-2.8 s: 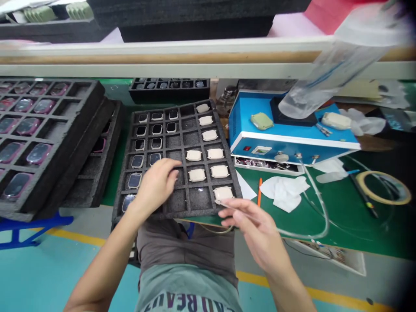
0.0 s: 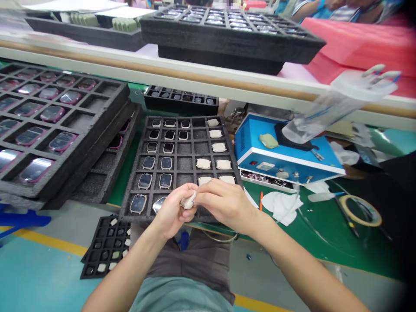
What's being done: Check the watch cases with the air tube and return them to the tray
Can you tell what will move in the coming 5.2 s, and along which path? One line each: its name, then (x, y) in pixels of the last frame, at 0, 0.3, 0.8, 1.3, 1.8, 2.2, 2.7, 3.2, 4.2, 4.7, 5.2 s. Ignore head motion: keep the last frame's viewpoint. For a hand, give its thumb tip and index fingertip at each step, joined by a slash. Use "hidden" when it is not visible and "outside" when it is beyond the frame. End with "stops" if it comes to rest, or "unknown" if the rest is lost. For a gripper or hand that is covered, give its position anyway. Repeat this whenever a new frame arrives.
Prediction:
clear air tube: (286, 213) (286, 213) (286, 213) (278, 217) (272, 210) (272, 196) (281, 183) (275, 179) stops
beige watch case: (189, 201) (191, 203) (191, 203) (181, 195) (182, 177) (192, 170) (204, 168) stops
left hand: (196, 191)/(196, 192) (199, 189)/(196, 193) (199, 193)/(195, 198) (195, 200)/(185, 192) (189, 177)/(179, 167) (197, 170)/(190, 163) (209, 172)/(203, 165) stops
right hand: (200, 198)/(194, 205) (196, 198)/(194, 197) (197, 204)/(196, 189) (260, 223)/(257, 226) (226, 203)/(224, 199) (216, 170)/(214, 168) (221, 167)/(218, 167) stops

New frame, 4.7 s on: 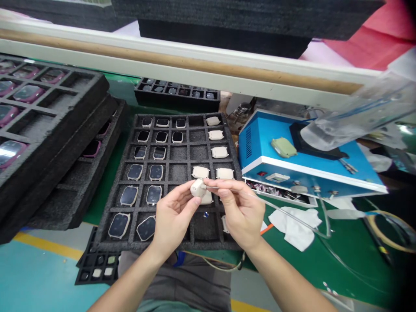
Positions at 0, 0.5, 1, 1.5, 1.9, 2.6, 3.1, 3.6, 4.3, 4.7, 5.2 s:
clear air tube: (300, 222) (301, 222) (302, 222) (301, 222) (301, 222) (282, 214) (247, 198) (244, 197) stops

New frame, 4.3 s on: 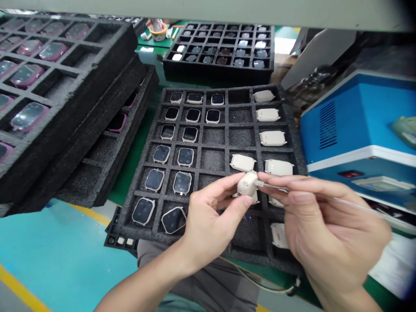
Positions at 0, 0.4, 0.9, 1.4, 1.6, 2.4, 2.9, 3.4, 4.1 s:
clear air tube: (370, 211) (367, 210) (371, 210) (385, 215) (395, 218) hidden hidden hidden hidden
beige watch case: (248, 185) (248, 185) (247, 185) (247, 185) (244, 184) (244, 174) (247, 178) stops
left hand: (255, 198)/(254, 174) (255, 198)/(254, 174) (255, 198)/(253, 174) (254, 198)/(251, 174) (254, 195)/(252, 173) (253, 184)/(239, 164) (259, 190)/(245, 168) (264, 191)/(248, 168) (263, 191)/(251, 170)
right hand: (286, 190)/(287, 188) (287, 191)/(287, 187) (289, 190)/(287, 189) (288, 191)/(285, 188) (286, 191)/(281, 187) (315, 176)/(291, 172) (304, 181)/(288, 177) (299, 180)/(285, 177) (297, 182)/(287, 178)

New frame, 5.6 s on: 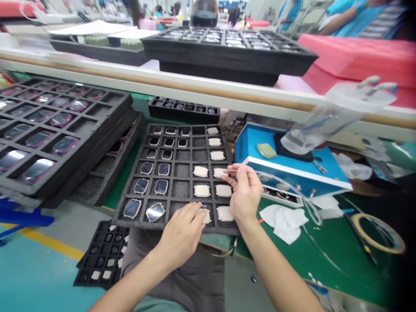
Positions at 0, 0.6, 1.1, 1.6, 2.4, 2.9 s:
clear air tube: (296, 192) (292, 201) (257, 177) (261, 179) (267, 182) (256, 177)
beige watch case: (183, 143) (182, 142) (211, 169) (210, 169) (213, 166) (210, 170)
left hand: (199, 224)/(208, 216) (188, 142)/(183, 139) (212, 170)/(214, 166) (211, 171)/(208, 167) (215, 167)/(214, 161) (213, 171)/(212, 165)
right hand: (243, 167)/(234, 168) (236, 167)/(225, 166) (230, 168)/(230, 166) unknown

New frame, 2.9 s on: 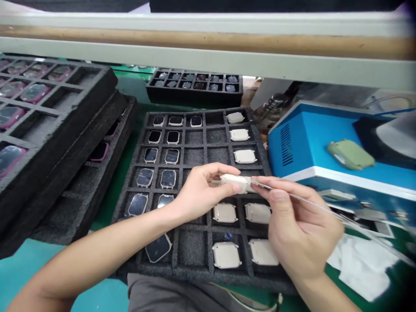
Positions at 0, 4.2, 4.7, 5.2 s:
clear air tube: (358, 226) (412, 273) (369, 252) outside
beige watch case: (235, 184) (345, 158) (336, 153) (333, 184)
right hand: (272, 190)/(267, 186) (271, 176)/(268, 171) (270, 175)/(267, 169) (270, 177)/(263, 174)

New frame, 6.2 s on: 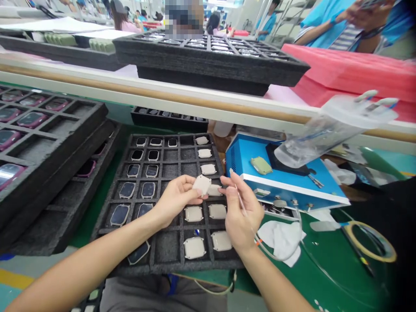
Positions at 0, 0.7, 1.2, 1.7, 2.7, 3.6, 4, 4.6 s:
clear air tube: (276, 258) (284, 232) (281, 229) (280, 230) (290, 230) stops
left hand: (209, 192)/(203, 187) (211, 192)/(210, 178) (211, 193)/(211, 179) (211, 195)/(212, 179) (214, 192)/(208, 178) stops
right hand: (228, 187)/(227, 175) (226, 192)/(218, 187) (224, 192)/(218, 189) (224, 192)/(217, 189) (225, 187)/(218, 185) stops

